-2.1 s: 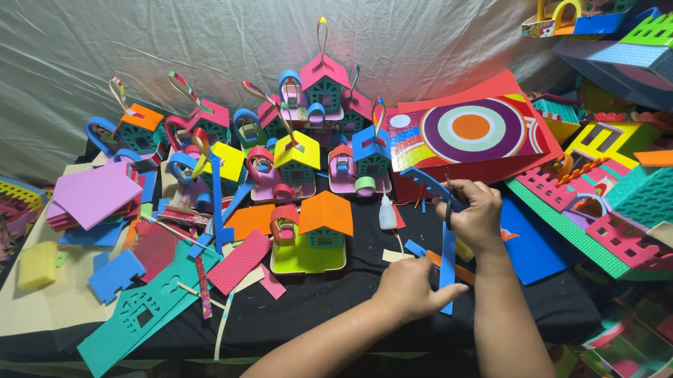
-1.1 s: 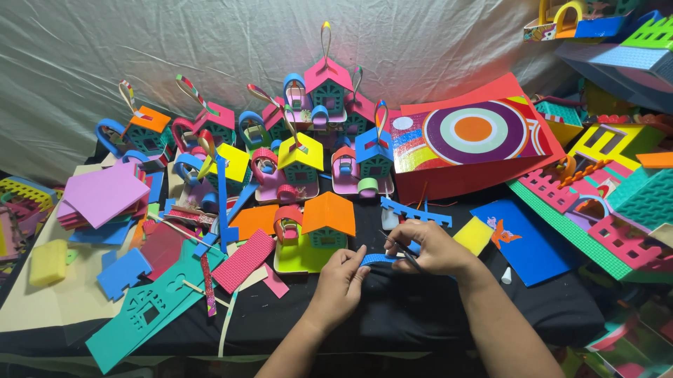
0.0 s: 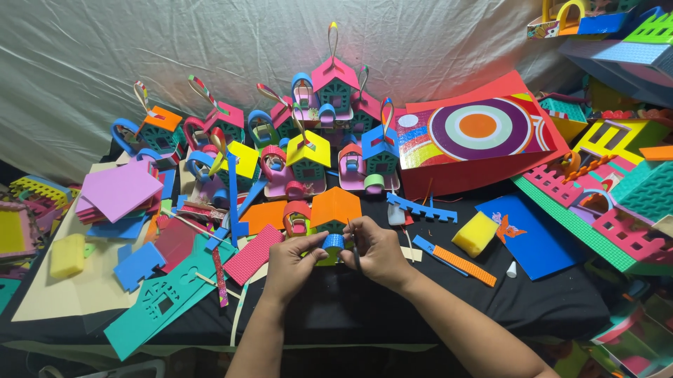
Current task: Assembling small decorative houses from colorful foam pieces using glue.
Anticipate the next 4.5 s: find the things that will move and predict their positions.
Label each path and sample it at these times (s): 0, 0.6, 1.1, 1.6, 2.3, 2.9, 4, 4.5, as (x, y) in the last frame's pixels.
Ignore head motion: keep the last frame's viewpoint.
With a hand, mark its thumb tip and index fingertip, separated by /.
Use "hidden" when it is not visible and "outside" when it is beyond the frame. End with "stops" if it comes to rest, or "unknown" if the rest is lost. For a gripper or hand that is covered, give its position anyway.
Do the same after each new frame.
blue foam strip: (333, 242) (324, 246) (335, 235) (400, 250) (404, 219) (370, 215) (386, 224) (388, 224)
scissors with orange and black handles: (354, 250) (342, 252) (370, 236) (455, 223) (460, 224) (419, 246) (408, 252) (407, 253)
left hand: (329, 252)/(329, 233) (317, 254)/(321, 237) (333, 256)/(329, 225) (394, 255)/(397, 252) (418, 218)/(419, 231) (382, 211)/(393, 223) (393, 222)/(395, 234) (399, 224)/(398, 235)
right hand: (337, 254)/(345, 236) (334, 256)/(335, 241) (343, 242)/(351, 226) (430, 227)/(434, 205) (427, 219)/(444, 210) (393, 249)/(408, 228) (383, 255)/(394, 245) (384, 258)/(396, 243)

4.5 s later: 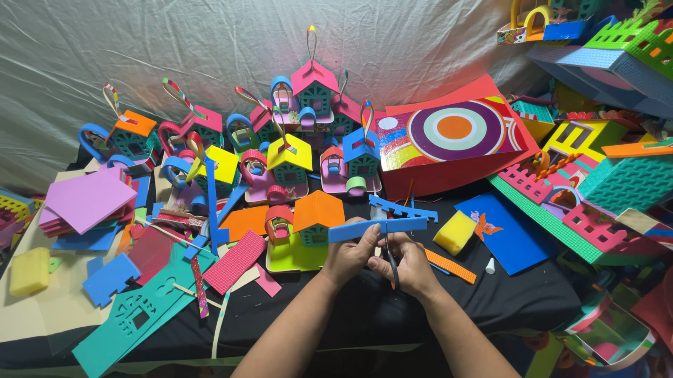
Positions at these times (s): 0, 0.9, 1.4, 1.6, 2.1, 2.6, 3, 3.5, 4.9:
blue foam strip: (371, 227) (370, 227) (370, 227) (370, 227) (368, 230) (357, 232) (360, 234) (344, 242) (306, 253)
scissors with orange and black handles: (391, 255) (390, 255) (389, 255) (389, 255) (392, 256) (392, 255) (394, 257) (395, 274) (318, 282)
short blue foam offcut: hidden hidden hidden hidden hidden (393, 215) (405, 219) (381, 238) (381, 238)
left hand: (382, 226)/(381, 237) (386, 226)/(386, 233) (385, 227)/(385, 232) (381, 225)/(382, 232) (385, 230)/(385, 237) (383, 228)/(384, 238) (384, 230)/(385, 239) (365, 238)/(365, 224) (295, 265)/(299, 253)
right hand: (368, 261)/(379, 245) (365, 255)/(375, 250) (367, 255)/(376, 251) (368, 256)/(378, 252) (368, 256)/(378, 250) (371, 257)/(382, 251) (371, 255)/(381, 246) (386, 306)/(401, 267) (317, 261)/(312, 243)

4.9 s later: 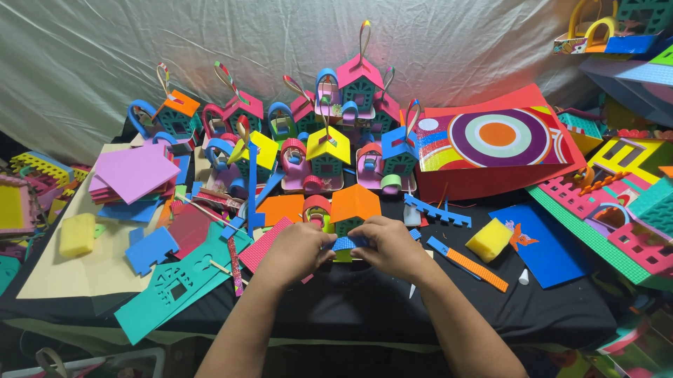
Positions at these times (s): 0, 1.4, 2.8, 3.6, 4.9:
left hand: (331, 254)/(336, 243) (334, 258)/(334, 246) (329, 259)/(331, 241) (336, 260)/(336, 243) (346, 261)/(344, 241)
right hand: (355, 252)/(351, 234) (347, 252)/(345, 241) (347, 252)/(338, 237) (353, 256)/(343, 243) (367, 248)/(357, 242)

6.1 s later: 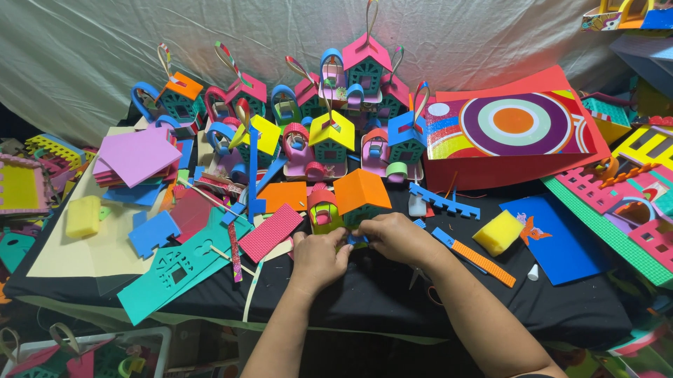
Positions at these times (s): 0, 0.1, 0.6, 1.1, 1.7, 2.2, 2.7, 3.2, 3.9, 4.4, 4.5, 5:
left hand: (349, 248)/(345, 231) (348, 248)/(345, 231) (346, 254)/(346, 233) (342, 253)/(344, 249) (341, 255)/(341, 234) (343, 253)/(350, 230) (344, 252)/(356, 237) (343, 250)/(356, 236) (345, 248)/(355, 236) (347, 251)/(362, 238) (348, 249)/(361, 236) (343, 241)/(342, 219)
right hand: (372, 243)/(355, 232) (373, 244)/(356, 232) (371, 243)/(358, 234) (363, 240)/(356, 235) (360, 239)/(356, 237) (365, 242)/(361, 232) (371, 235)/(366, 230) (367, 239)/(364, 233) (371, 241)/(364, 234) (368, 243)/(364, 238) (366, 244)/(361, 238) (359, 249)/(349, 224)

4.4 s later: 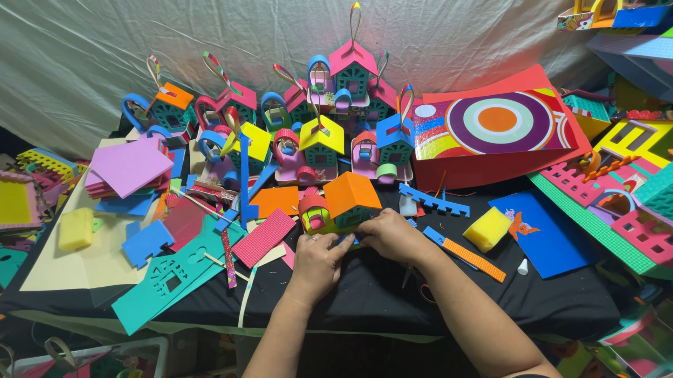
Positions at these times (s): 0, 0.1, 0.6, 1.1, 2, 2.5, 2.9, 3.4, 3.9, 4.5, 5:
blue foam strip: (355, 240) (355, 241) (340, 235) (341, 236) (341, 237) (344, 232) (345, 225) (338, 232) (339, 231) (341, 233) (351, 238)
notched blue foam strip: (434, 203) (434, 203) (434, 203) (434, 203) (434, 203) (434, 203) (434, 203) (428, 201) (434, 199) (447, 210) (447, 210)
small white glue bottle: (407, 205) (407, 205) (407, 205) (407, 205) (407, 205) (407, 205) (407, 205) (407, 205) (402, 203) (426, 176) (395, 185)
left hand: (340, 252)/(355, 239) (342, 250)/(354, 237) (335, 243)/(333, 221) (340, 241)/(334, 225) (341, 245)/(334, 228) (346, 241)/(340, 215) (347, 234)/(347, 216) (339, 239)/(339, 222) (342, 238)/(341, 218) (347, 241)/(344, 221) (354, 243)/(355, 230)
right hand: (361, 243)/(357, 239) (358, 245)/(353, 239) (351, 249)/(340, 225) (345, 244)/(338, 225) (347, 238)/(337, 217) (353, 239)/(347, 215) (406, 207)/(408, 178) (445, 224)/(443, 221) (411, 206)/(396, 207) (427, 175)/(425, 161) (400, 181)/(402, 163)

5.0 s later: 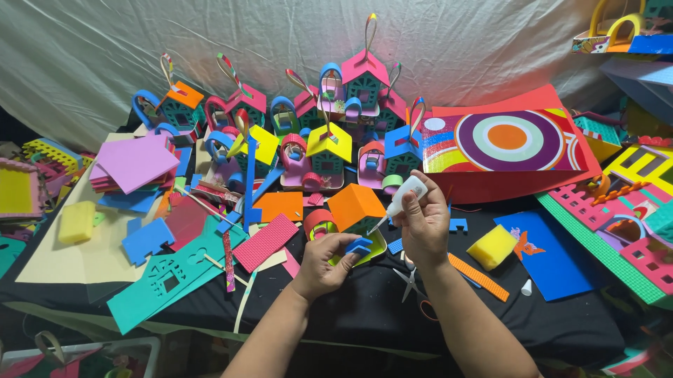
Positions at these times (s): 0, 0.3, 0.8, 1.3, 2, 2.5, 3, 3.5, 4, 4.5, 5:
small white glue bottle: (406, 196) (404, 200) (403, 206) (402, 209) (401, 209) (399, 211) (402, 211) (402, 211) (405, 209) (405, 218) (401, 219)
right hand: (410, 192)/(412, 174) (403, 202)/(410, 176) (401, 213)/(411, 182) (398, 218)/(410, 184) (397, 217)/(410, 184) (395, 220)/(408, 185) (396, 219)/(410, 187) (397, 219)/(411, 187) (400, 216)/(413, 185) (405, 222)/(415, 187) (397, 226)/(406, 193)

